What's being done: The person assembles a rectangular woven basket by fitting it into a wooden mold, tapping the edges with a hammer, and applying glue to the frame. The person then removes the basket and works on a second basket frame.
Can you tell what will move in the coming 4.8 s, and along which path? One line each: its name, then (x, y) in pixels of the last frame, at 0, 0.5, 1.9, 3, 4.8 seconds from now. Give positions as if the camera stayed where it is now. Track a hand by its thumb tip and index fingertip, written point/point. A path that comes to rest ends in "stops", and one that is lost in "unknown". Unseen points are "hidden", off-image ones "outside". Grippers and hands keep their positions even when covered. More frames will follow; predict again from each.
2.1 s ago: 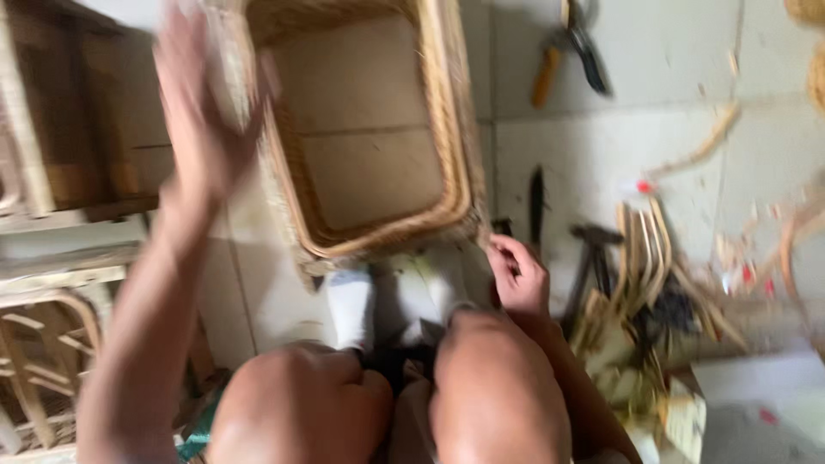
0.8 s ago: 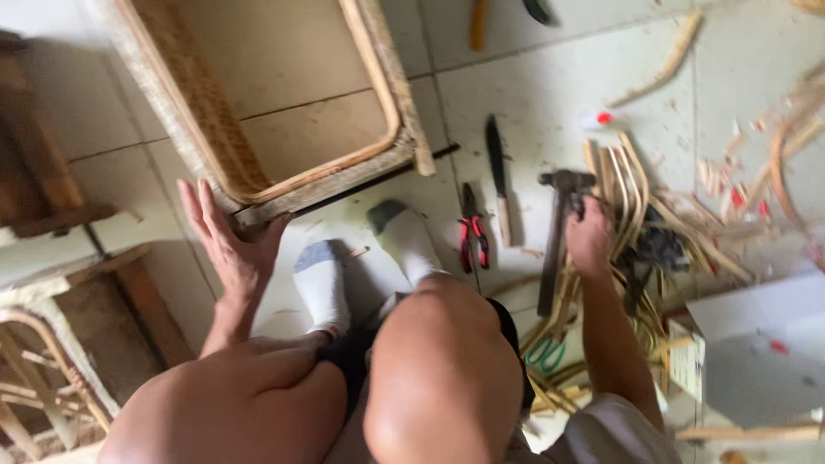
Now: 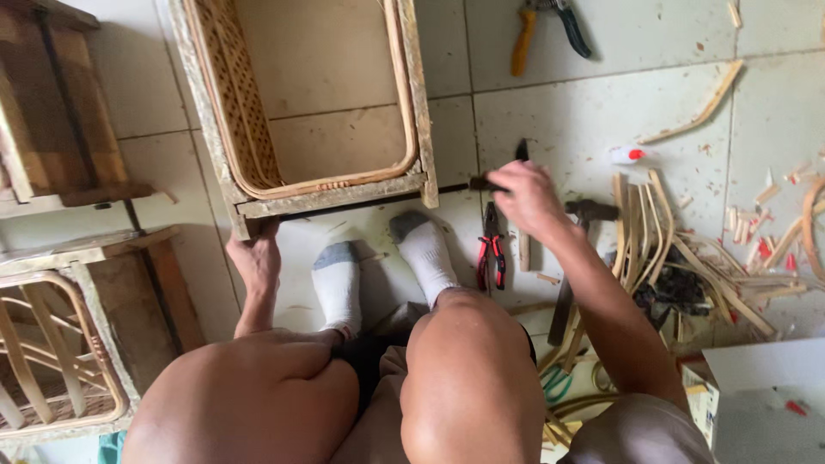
wooden mold frame: (316, 90) (323, 56) (339, 34) (336, 31) (327, 92)
rectangular woven basket: (316, 80) (322, 49) (338, 25) (332, 22) (327, 88)
dark metal socket wrench: (490, 183) (481, 182) (482, 175) (486, 161) (483, 209)
left hand: (275, 216)/(268, 210) (279, 209)/(269, 209) (289, 196)/(289, 197) (301, 202)/(290, 209) (250, 263)/(255, 244)
right hand: (496, 193)/(489, 176) (454, 192)/(449, 197) (448, 190)/(456, 181) (468, 176)/(469, 152) (486, 217)/(471, 209)

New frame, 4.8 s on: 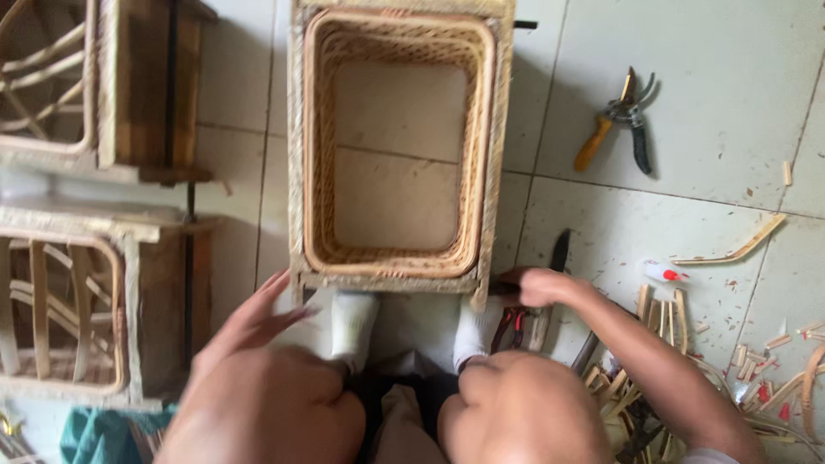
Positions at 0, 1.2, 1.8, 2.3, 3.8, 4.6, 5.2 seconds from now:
wooden mold frame: (397, 148) (376, 190) (382, 193) (399, 175) (402, 173) (384, 172) (395, 163)
rectangular woven basket: (398, 144) (373, 195) (379, 198) (397, 176) (400, 174) (382, 173) (394, 163)
dark metal socket wrench: (507, 287) (504, 65) (506, 61) (541, 115) stops
left hand: (281, 289)/(287, 266) (305, 4)/(308, 30) (305, 15)/(307, 39) outside/(316, 3) outside/(322, 18) outside/(329, 14) (316, 57)/(318, 69)
right hand: (509, 298)/(494, 284) (494, 78)/(496, 81) (490, 58)/(501, 68) (528, 41)/outside (523, 18)/(506, 16) (519, 25)/(498, 14) (500, 263)/(503, 236)

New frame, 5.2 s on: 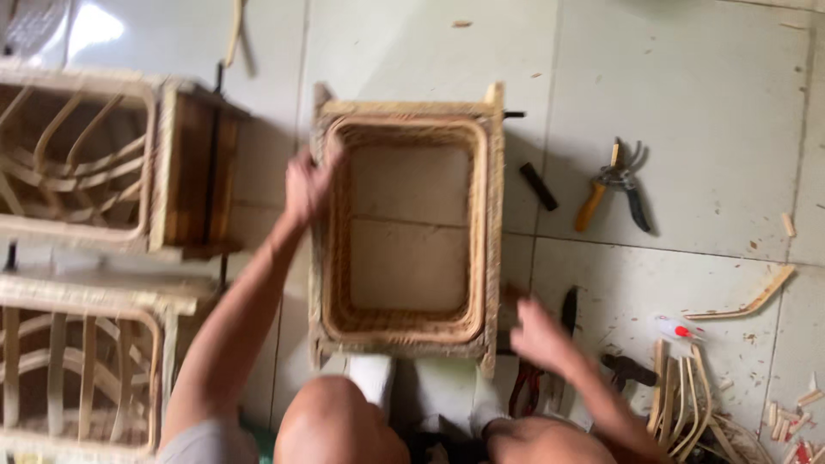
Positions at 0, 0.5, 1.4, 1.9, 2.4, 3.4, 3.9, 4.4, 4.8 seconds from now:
wooden mold frame: (407, 229) (422, 200) (423, 193) (424, 190) (426, 187) (419, 217) (412, 220) (384, 218) (377, 217)
rectangular woven basket: (406, 229) (423, 197) (424, 188) (425, 185) (426, 184) (419, 212) (413, 215) (386, 213) (380, 213)
left hand: (337, 146)/(339, 152) (354, 322)/(339, 297) (359, 312)/(347, 289) (362, 308)/(346, 296) (361, 312)/(341, 308) (359, 329)/(340, 325) (353, 332)/(334, 325) (337, 333)/(323, 320) (331, 334)/(320, 317)
right hand: (511, 320)/(512, 293) (486, 330)/(506, 313) (496, 326)/(503, 303) (505, 302)/(506, 298) (518, 297)/(524, 297) (519, 325)/(525, 322) (524, 326)/(521, 328) (506, 337)/(495, 322) (543, 349)/(541, 335)

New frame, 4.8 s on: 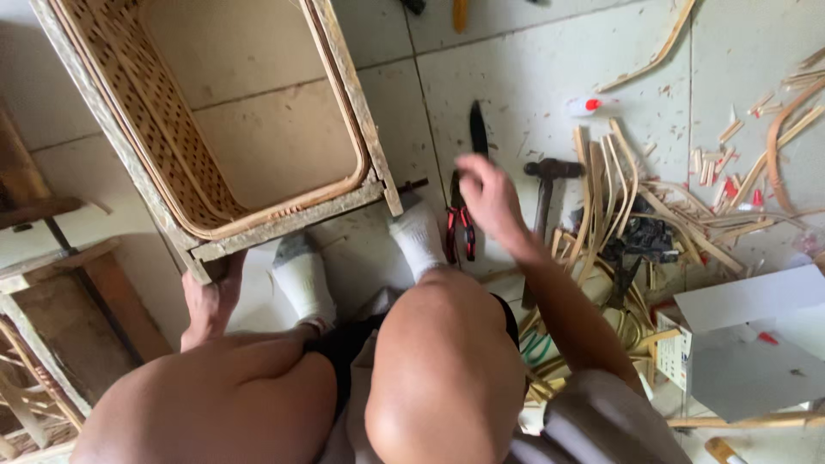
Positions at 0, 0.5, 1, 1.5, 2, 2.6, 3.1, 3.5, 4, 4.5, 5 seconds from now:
wooden mold frame: (232, 103) (271, 56) (269, 36) (271, 8) (259, 2) (273, 15) outside outside outside outside outside
rectangular woven basket: (232, 97) (268, 48) (265, 29) outside outside (274, 9) outside outside outside stops
hammer: (543, 217) (546, 209) (379, 228) (414, 195) (386, 59) outside outside (478, 129) (247, 105) stops
left hand: (241, 252)/(223, 241) (266, 201)/(249, 191) (271, 192)/(244, 170) (281, 197)/(243, 171) (266, 210)/(230, 173) (276, 228)/(232, 189) (259, 218)/(221, 179) (255, 211)/(204, 169) (195, 79)/(123, 29) (186, 83)/(128, 37) (175, 84)/(125, 43)
right hand: (468, 178)/(462, 165) (540, 203)/(559, 197) (436, 232)/(430, 208) (463, 196)/(460, 172) (476, 43)/(465, 34) outside outside (505, 128)/(518, 103) outside outside/(161, 26) outside/(163, 26)

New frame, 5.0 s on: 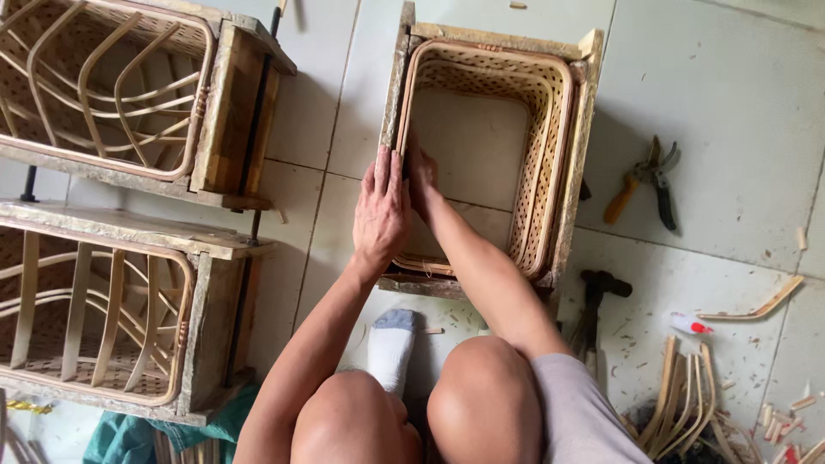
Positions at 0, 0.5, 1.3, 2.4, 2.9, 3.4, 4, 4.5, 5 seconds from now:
wooden mold frame: (487, 161) (498, 167) (502, 172) (484, 181) (482, 183) (496, 183) (475, 196) (486, 188) (494, 173)
rectangular woven basket: (487, 160) (498, 162) (501, 167) (488, 177) (484, 178) (499, 176) (466, 190) (483, 183) (494, 169)
black-bladed knife with wooden handle: (587, 327) (587, 327) (587, 327) (587, 327) (587, 327) (587, 327) (587, 327) (642, 366) (655, 146)
bent bamboo strip: hidden (443, 97) (455, 129) (587, 222) (589, 196) (450, 211) hidden hidden hidden
left hand: (404, 184)/(393, 149) (413, 186)/(405, 152) (414, 198)/(408, 159) (453, 298)/(448, 281) (456, 295)/(449, 259) (353, 151)/(365, 147) (438, 280)/(439, 254) (456, 320)/(452, 264) (427, 205)/(405, 156)
right hand: (410, 120)/(398, 133) (442, 120)/(429, 132) (441, 152)/(416, 183) outside/(783, 296) outside/(803, 309) (752, 192)/(669, 165) (586, 353)/(593, 346) (633, 382)/(640, 378) (631, 150)/(640, 138)

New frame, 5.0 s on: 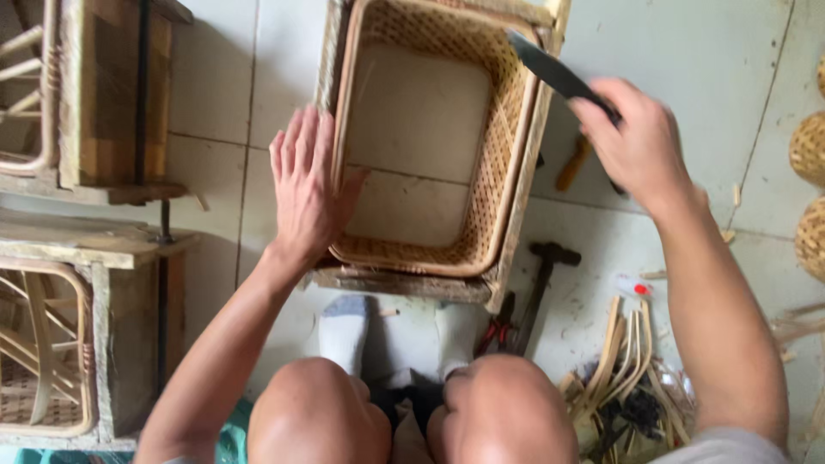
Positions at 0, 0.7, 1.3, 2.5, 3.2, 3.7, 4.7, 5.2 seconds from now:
wooden mold frame: (436, 142) (435, 138) (439, 134) (432, 146) (431, 160) (434, 156) (430, 141) (436, 137)
rectangular woven basket: (436, 135) (441, 141) (446, 138) (433, 150) (433, 161) (437, 159) (434, 145) (438, 131)
black-bladed knife with wooden handle: (606, 110) outside outside (603, 9) outside outside (574, 233) (533, 332)
left hand: (365, 178)/(332, 123) (350, 157)/(344, 100) (350, 165)/(346, 103) (401, 42)/(411, 7) (416, 22)/outside (418, 28)/outside (361, 198)/(322, 139) (336, 175)/(330, 122)
right hand: (581, 111)/(590, 96) outside/(492, 8) outside (563, 27)/(557, 30) (518, 18)/(534, 27) (503, 12)/(507, 22) (580, 205)/(584, 215) (504, 193)/(533, 148)

